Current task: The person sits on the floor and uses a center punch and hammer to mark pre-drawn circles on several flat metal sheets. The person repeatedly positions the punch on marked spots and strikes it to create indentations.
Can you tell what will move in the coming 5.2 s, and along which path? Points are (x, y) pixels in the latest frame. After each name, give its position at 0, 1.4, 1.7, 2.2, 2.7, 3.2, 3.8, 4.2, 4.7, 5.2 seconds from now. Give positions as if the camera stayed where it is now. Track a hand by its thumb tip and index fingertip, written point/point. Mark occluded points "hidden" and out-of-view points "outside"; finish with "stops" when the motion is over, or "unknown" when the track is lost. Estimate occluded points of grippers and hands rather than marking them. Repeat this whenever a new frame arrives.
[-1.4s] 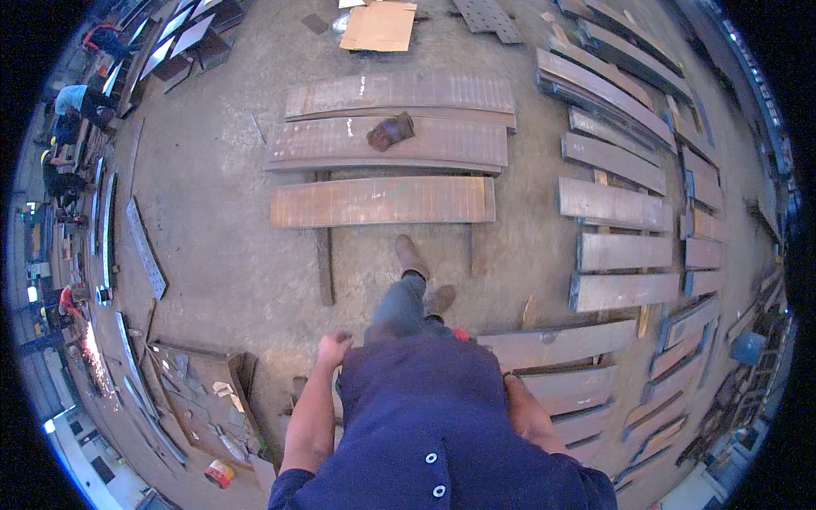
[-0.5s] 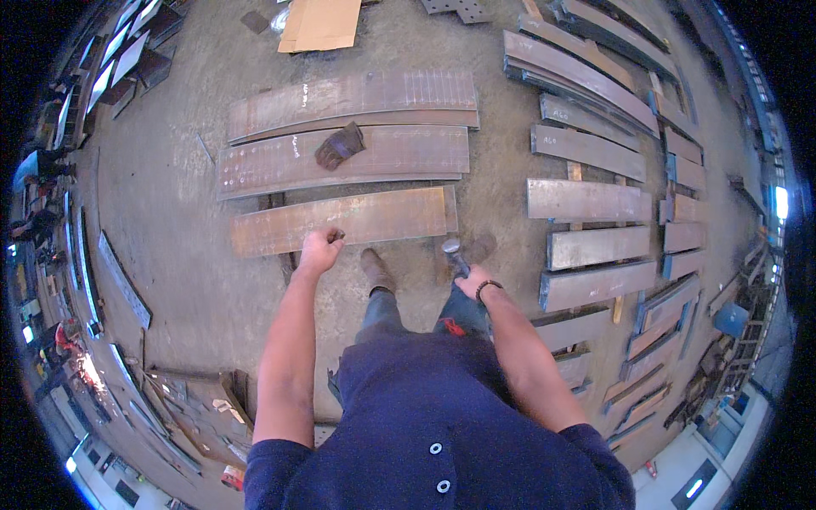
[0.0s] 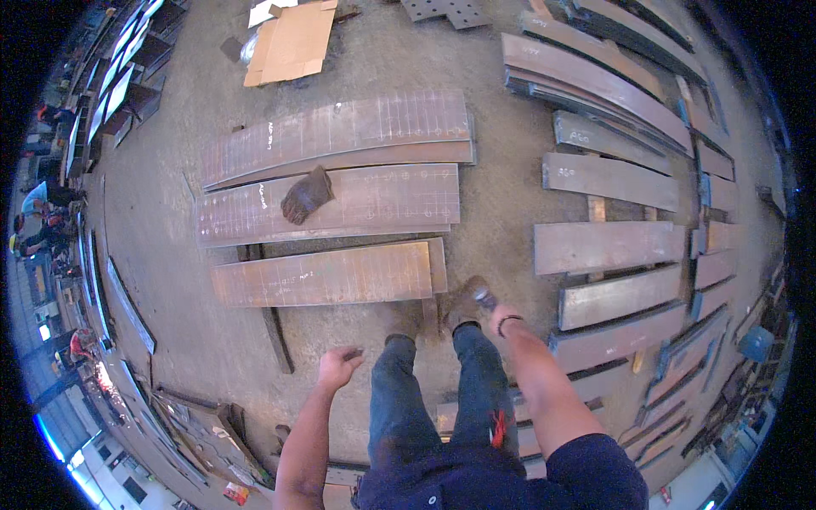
metal hammer: (488, 303) (483, 253) stops
steel center punch: (353, 354) (428, 201) (437, 208) (467, 234) (465, 232) (465, 232) (463, 230) (431, 211) stops
left hand: (361, 357)/(355, 348) (434, 205)/(431, 198) (442, 212)/(439, 207) (469, 239)/(467, 230) (467, 237)/(465, 229) (466, 237)/(465, 228) (465, 234)/(463, 227) (439, 212)/(435, 206) stops
right hand: (491, 320)/(499, 316) (473, 269)/(480, 269) (473, 269)/(477, 271) stops

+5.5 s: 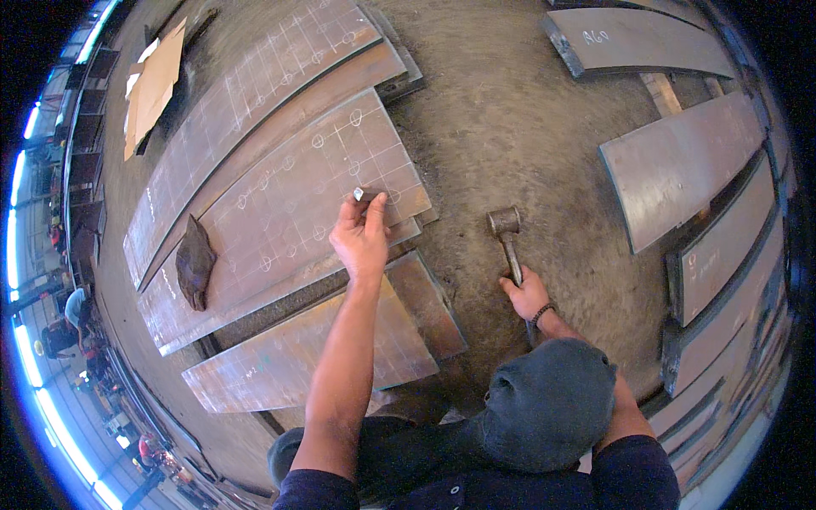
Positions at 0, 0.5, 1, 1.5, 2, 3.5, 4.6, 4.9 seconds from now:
metal hammer: (509, 245) (508, 246) (508, 246) (508, 245) (512, 243) (535, 218) stops
steel center punch: (365, 196) (366, 197) (365, 192) (366, 192) (381, 193) (346, 197) (338, 211) (336, 210)
left hand: (380, 196)/(372, 191) (381, 198)/(373, 190) (380, 194)/(375, 192) (381, 193)/(376, 191) (390, 197)/(379, 192) (362, 201)/(360, 199) (352, 213)/(350, 211) (348, 211)/(349, 212)
right hand: (504, 282)/(510, 278) (501, 280)/(509, 278) (501, 280)/(510, 276) (501, 279)/(511, 278) (511, 270)/(521, 266) (522, 229)/(529, 240) (527, 230)/(533, 243) (528, 232)/(533, 243)

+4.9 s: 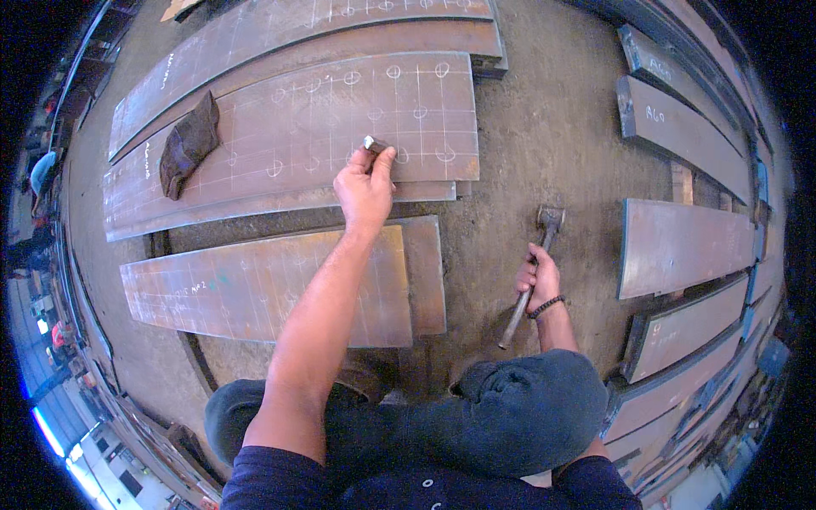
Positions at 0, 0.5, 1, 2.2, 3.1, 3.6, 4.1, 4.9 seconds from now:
metal hammer: (547, 238) (546, 239) (540, 237) (460, 144) (460, 161) stops
steel center punch: (376, 145) (376, 145) (382, 146) (389, 145) (327, 157) stops
left hand: (388, 152)/(387, 153) (391, 150)/(388, 151) (394, 154)/(389, 152) (397, 152)/(390, 143) (343, 156)/(343, 158) stops
right hand: (533, 245)/(533, 257) (532, 245)/(534, 259) (534, 244)/(528, 257) (466, 167)/(479, 198) (461, 193)/(473, 213) (458, 193)/(472, 205) (457, 193)/(470, 211) (459, 194)/(472, 213)

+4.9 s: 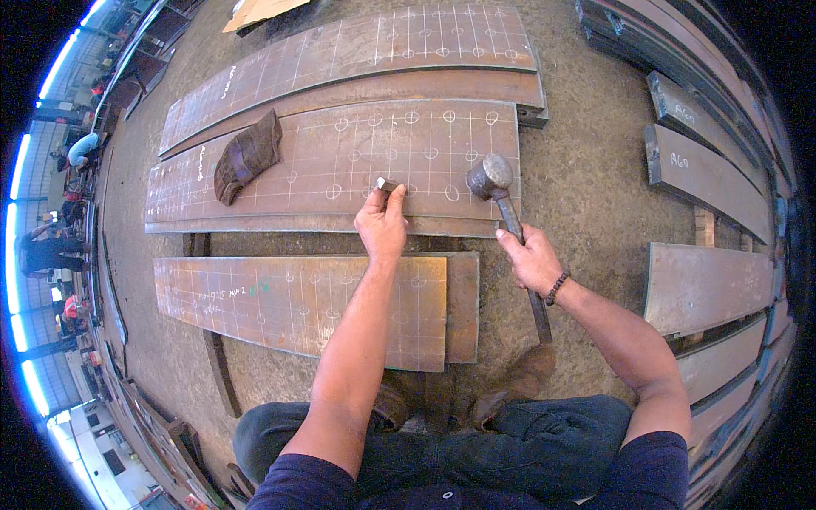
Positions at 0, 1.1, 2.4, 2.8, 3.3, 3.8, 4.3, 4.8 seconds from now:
metal hammer: (504, 204) (447, 187) (492, 202) (491, 199) (492, 201) (493, 203) (415, 182) (453, 190)
steel center punch: (386, 186) (405, 185) (349, 198) (348, 194) (349, 192) (355, 189) (368, 185) (343, 186)
left hand: (400, 187)/(399, 193) (410, 189)/(402, 179) (362, 194)/(364, 195) (361, 190)/(363, 190) (360, 191)/(363, 191) (366, 190)/(362, 190) (373, 192)/(363, 184) (353, 187)/(353, 188)
right hand: (500, 233)/(510, 252) (454, 204)/(476, 223) (498, 218)/(508, 248) (497, 215)/(507, 246) (496, 217)/(501, 244) (496, 220)/(506, 247) (418, 222)/(432, 216) (457, 208)/(476, 236)

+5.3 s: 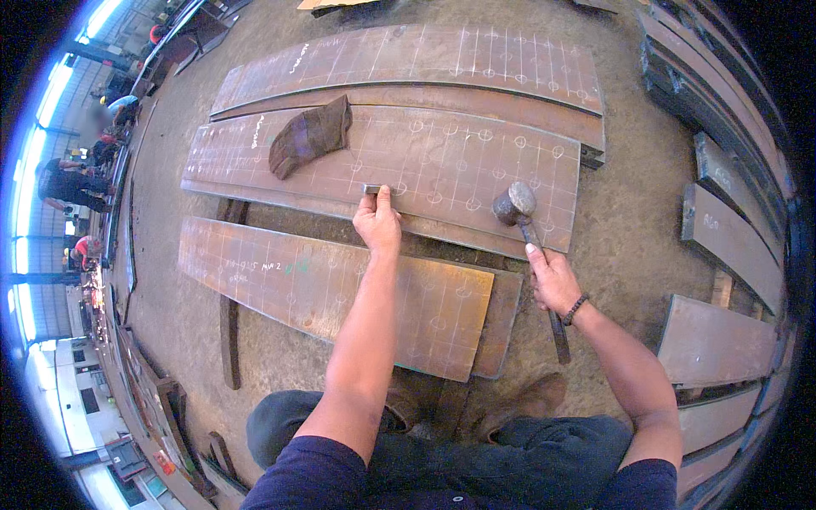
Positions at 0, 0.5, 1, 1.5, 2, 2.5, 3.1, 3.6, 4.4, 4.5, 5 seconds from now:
metal hammer: (527, 228) (527, 228) (526, 229) (525, 231) (526, 229) (525, 229) (441, 185) (499, 215) (534, 238) (536, 241) (544, 236)
steel center punch: (375, 190) (378, 187) (376, 188) (376, 188) (377, 187) (378, 186) (396, 187) (378, 180) (401, 136) (399, 114) (392, 59)
left hand: (385, 186)/(387, 186) (388, 185)/(389, 186) (386, 185)/(387, 187) (384, 185)/(385, 185) (388, 185)/(390, 187) (388, 185)/(390, 186) (398, 190)/(392, 182) (388, 181)/(387, 183) (413, 139)/(403, 138) (410, 119)/(401, 121) (402, 62)/(403, 62)
right hand: (531, 244)/(534, 275) (531, 245)/(535, 276) (528, 245)/(537, 270) (529, 245)/(532, 273) (530, 245)/(536, 275) (530, 246)/(536, 273) (449, 224)/(462, 227) (502, 233)/(512, 259) (538, 254)/(541, 282) (540, 255)/(543, 283) (543, 251)/(570, 282)

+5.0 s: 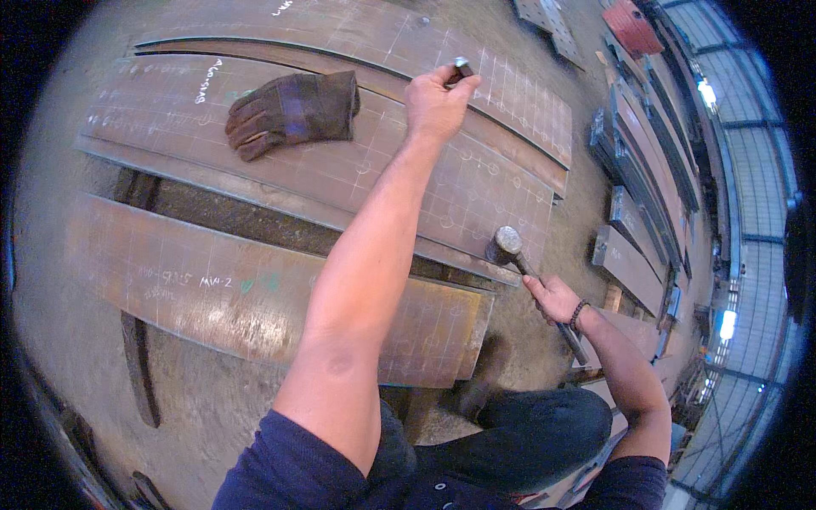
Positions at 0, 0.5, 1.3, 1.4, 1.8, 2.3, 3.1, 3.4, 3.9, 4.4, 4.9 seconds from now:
metal hammer: (523, 265) (509, 279) stops
steel center punch: (462, 70) (444, 134) (408, 152) (410, 153) (419, 162) (401, 146) (417, 159) (419, 157) (419, 157) (420, 158) (428, 167)
left hand: (478, 82)/(468, 78) (455, 147)/(448, 142) (419, 163)/(415, 156) (421, 164)/(416, 157) (426, 171)/(419, 164) (413, 157)/(408, 153) (425, 170)/(417, 162) (428, 169)/(418, 161) (428, 170)/(417, 166) (428, 171)/(419, 163) (432, 177)/(424, 167)
right hand: (526, 279)/(538, 302) (512, 294)/(517, 308) (509, 292)/(513, 306) (507, 292)/(512, 307) (509, 291)/(511, 309) (511, 291)/(511, 309) (510, 290)/(511, 309) (511, 290)/(510, 307) (511, 291)/(511, 308) (510, 291)/(512, 308) (511, 289)/(512, 299)

